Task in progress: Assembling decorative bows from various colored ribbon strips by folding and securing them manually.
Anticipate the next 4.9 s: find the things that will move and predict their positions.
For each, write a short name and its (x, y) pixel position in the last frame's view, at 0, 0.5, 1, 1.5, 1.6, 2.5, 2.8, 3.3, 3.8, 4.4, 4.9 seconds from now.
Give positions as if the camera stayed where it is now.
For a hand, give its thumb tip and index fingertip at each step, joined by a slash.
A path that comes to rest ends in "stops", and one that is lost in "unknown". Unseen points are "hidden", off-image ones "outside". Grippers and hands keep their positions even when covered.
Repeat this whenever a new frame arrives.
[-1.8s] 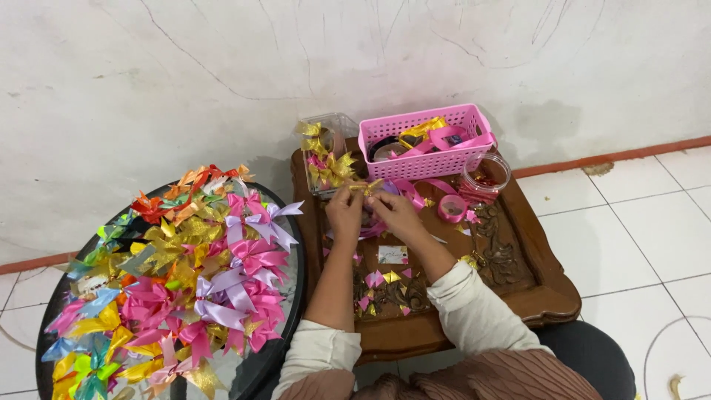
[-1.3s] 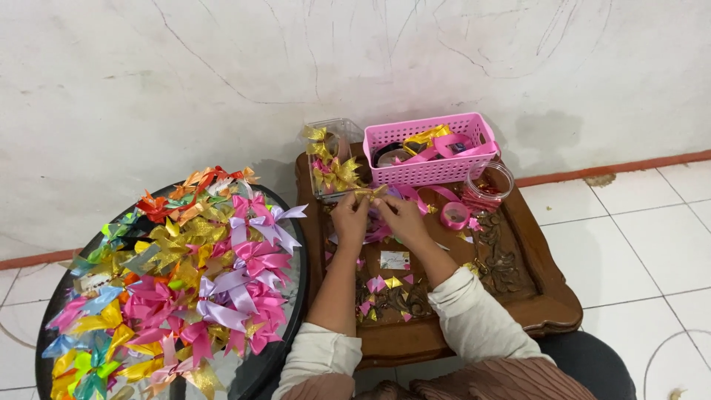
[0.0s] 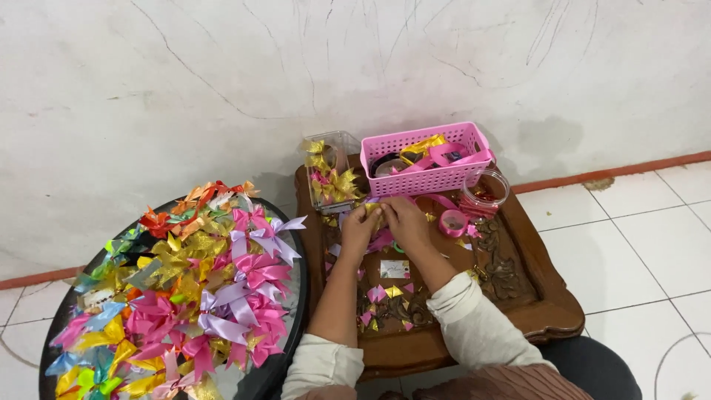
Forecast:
gold ribbon bow: (372, 208) (370, 209) (369, 206) (368, 204) (366, 204) (356, 202) (355, 201) (359, 202) stops
left hand: (381, 211)/(380, 215) (380, 212)/(377, 220) (366, 208)/(368, 208) (367, 205)/(368, 201) (366, 203)/(366, 200) (358, 202)/(354, 197) (354, 203)/(351, 198) (357, 201)/(354, 195) (357, 202)/(352, 196) (372, 207)/(370, 203) (360, 201)/(356, 197)
right hand: (384, 206)/(381, 205) (381, 208)/(382, 205) (370, 218)/(370, 216) (370, 217)/(372, 216) (370, 217)/(371, 215) (365, 213)/(365, 210) (362, 216)/(364, 214) (369, 209)/(369, 211) (373, 208)/(377, 204) (376, 207)/(375, 202) (407, 194)/(403, 181)

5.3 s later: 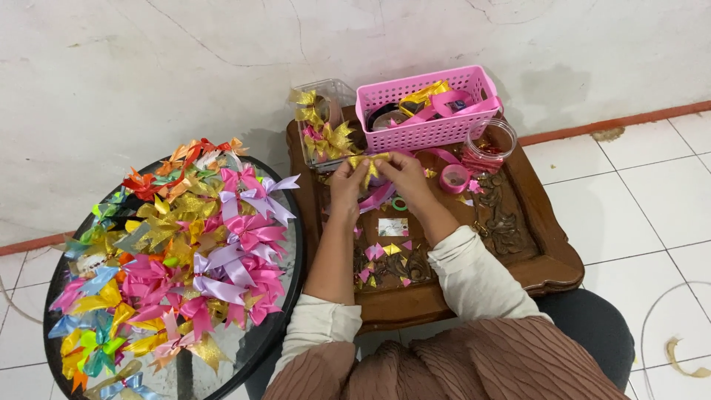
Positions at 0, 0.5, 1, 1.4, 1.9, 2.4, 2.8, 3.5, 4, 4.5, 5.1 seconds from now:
left hand: (368, 160)/(364, 156) (366, 163)/(362, 163) (364, 158)/(360, 158) (371, 163)/(367, 163) (368, 167)/(365, 167) (371, 171)/(372, 168) (378, 172)/(382, 167) (360, 165)/(362, 159) (359, 167)/(359, 158) (357, 163)/(353, 159) (356, 159)/(349, 156)
right hand: (376, 162)/(374, 159) (371, 169)/(373, 169) (376, 166)/(376, 168) (372, 163)/(372, 164) (392, 149)/(385, 146) (391, 151)/(384, 138) (390, 153)/(390, 154) (371, 169)/(372, 167) (364, 175)/(364, 173) stops

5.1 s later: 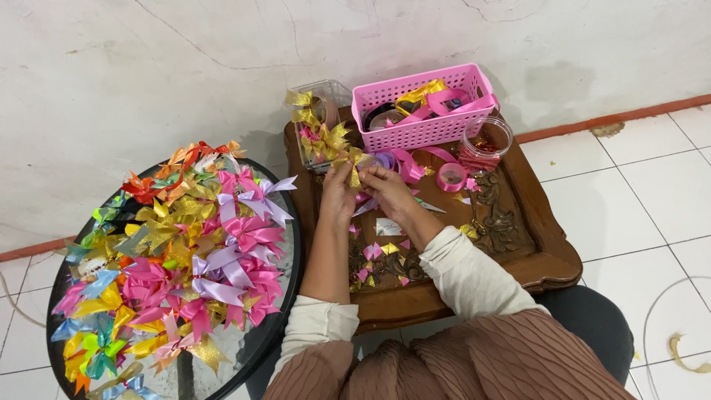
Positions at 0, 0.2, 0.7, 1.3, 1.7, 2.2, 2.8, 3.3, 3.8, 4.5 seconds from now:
gold ribbon bow: (354, 163) (356, 164) (372, 172) (376, 181) (377, 180) (369, 173) (368, 167) (377, 175) (377, 175) (371, 176)
left hand: (353, 159)/(347, 156) (353, 158)/(346, 155) (368, 171)/(363, 166) (378, 184)/(376, 178) (376, 184)/(374, 179) (372, 178)/(371, 170) (371, 171)/(370, 169) (372, 172)/(368, 172) (379, 168)/(375, 170) (375, 173)/(372, 170)
right hand: (358, 173)/(359, 171) (356, 173)/(360, 172) (368, 175)/(372, 167) (382, 186)/(380, 179) (380, 182)/(380, 178) (375, 173)/(374, 165) (377, 170)/(377, 169) (375, 163)/(374, 164) (377, 167)/(377, 170) (377, 160)/(376, 162)

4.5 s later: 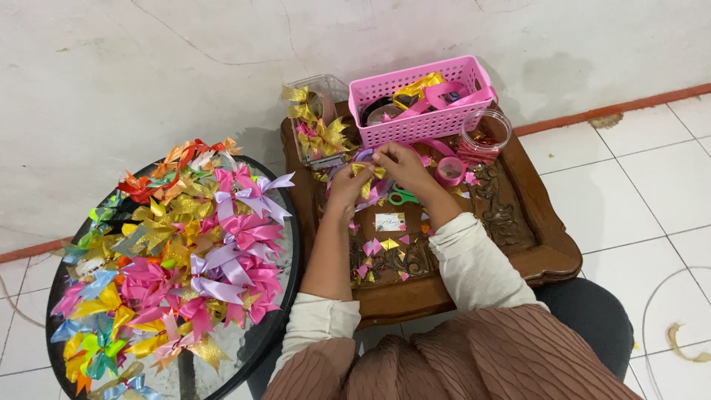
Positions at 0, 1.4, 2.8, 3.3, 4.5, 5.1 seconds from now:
gold ribbon bow: (369, 171) (354, 162) (353, 165) (360, 166) (366, 179) (363, 176)
left hand: (374, 168)/(370, 165) (347, 155)/(342, 154) (347, 157)/(342, 157) (356, 156)/(350, 155) (371, 176)/(369, 171) (366, 166)/(360, 163)
right hand: (375, 156)/(374, 157) (357, 170)/(362, 160) (366, 166)/(362, 154) (372, 153)/(371, 142) (370, 163)/(371, 163) (368, 163)/(362, 161)

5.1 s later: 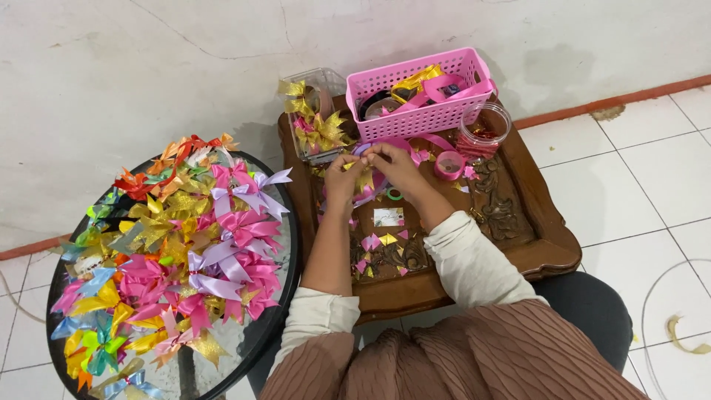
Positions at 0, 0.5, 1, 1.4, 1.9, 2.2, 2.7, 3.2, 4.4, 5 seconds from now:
right hand: (367, 157)/(361, 155) (371, 156)/(364, 152) (362, 161)/(360, 156) (368, 158)/(366, 154) (366, 158)/(365, 154) (364, 160)/(363, 157) (362, 165)/(360, 161) (365, 165)/(359, 153) (368, 161)/(369, 139) (367, 156)/(367, 144)

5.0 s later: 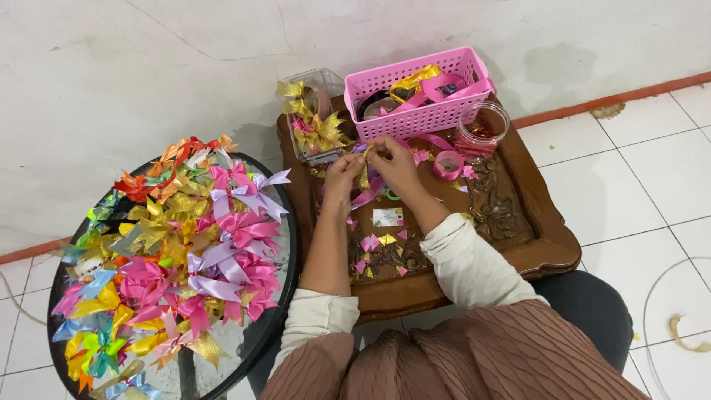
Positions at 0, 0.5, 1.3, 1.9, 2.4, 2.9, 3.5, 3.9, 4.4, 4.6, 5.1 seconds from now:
gold ribbon bow: (363, 160) (363, 160) (362, 158) (367, 147) (361, 156) (359, 161) (366, 147) (333, 125) (302, 107) (303, 102) (305, 102)
left hand: (362, 158)/(361, 154) (361, 159)/(359, 154) (361, 157)/(359, 154) (340, 146)/(350, 150) (370, 158)/(346, 133) (367, 160)/(363, 154) (357, 153)/(361, 155) (362, 160)/(361, 162) (355, 172)/(352, 173) (356, 169)/(354, 173) (360, 157)/(362, 160)
right hand: (366, 156)/(365, 144) (370, 147)/(369, 140) (368, 154)/(370, 140) (381, 143)/(386, 134) (368, 157)/(370, 146) (367, 155)/(364, 149) (383, 141)/(381, 135) (347, 124)/(343, 114) (301, 116)/(300, 115) (300, 119)/(298, 111) (367, 92)/(380, 91)

